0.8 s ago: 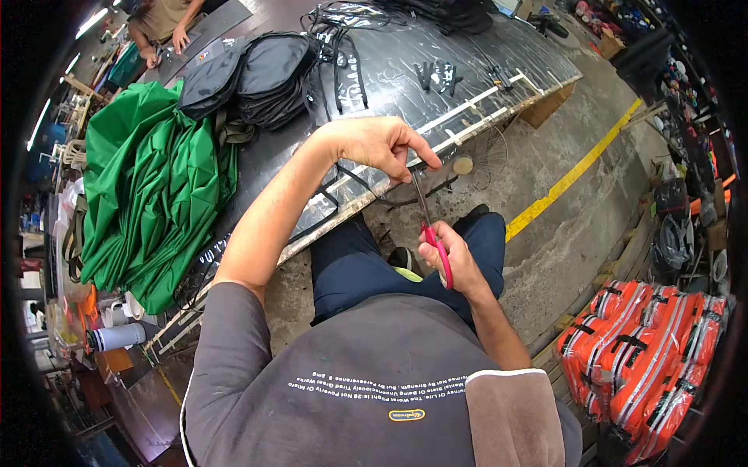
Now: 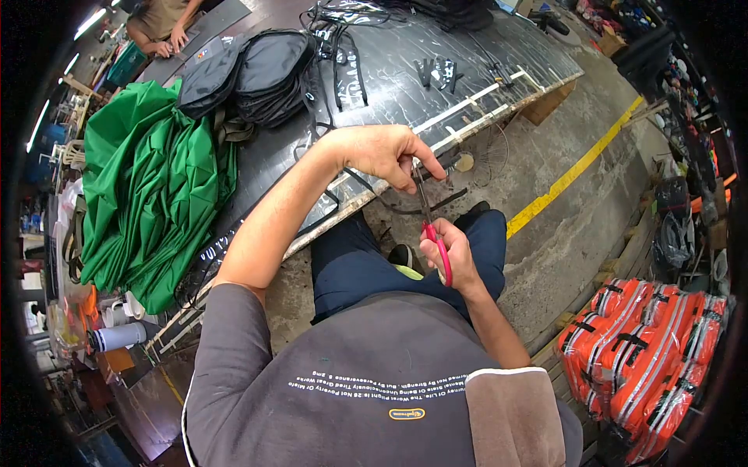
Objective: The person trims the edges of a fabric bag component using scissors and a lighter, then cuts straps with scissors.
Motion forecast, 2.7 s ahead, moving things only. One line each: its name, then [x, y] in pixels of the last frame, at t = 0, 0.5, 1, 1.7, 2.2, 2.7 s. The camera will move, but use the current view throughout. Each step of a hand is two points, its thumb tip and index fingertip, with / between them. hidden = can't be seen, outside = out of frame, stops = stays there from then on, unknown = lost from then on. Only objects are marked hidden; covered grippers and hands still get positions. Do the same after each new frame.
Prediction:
pink-handled scissors: [429, 225] [426, 230] [472, 188] [487, 176] [459, 198] [450, 227]
long thin black strap: [383, 203] [378, 203] [393, 191] [437, 159] [408, 178] [421, 181]
left hand: [407, 193]/[439, 179] [401, 194]/[437, 176] [407, 166]/[432, 143] [426, 182]/[439, 171] [403, 151]/[414, 144] [406, 158]/[431, 158]
right hand: [417, 241]/[426, 244] [412, 255]/[428, 250] [434, 190]/[447, 181] [449, 173]/[463, 167] [439, 210]/[446, 207] [441, 249]/[442, 249]

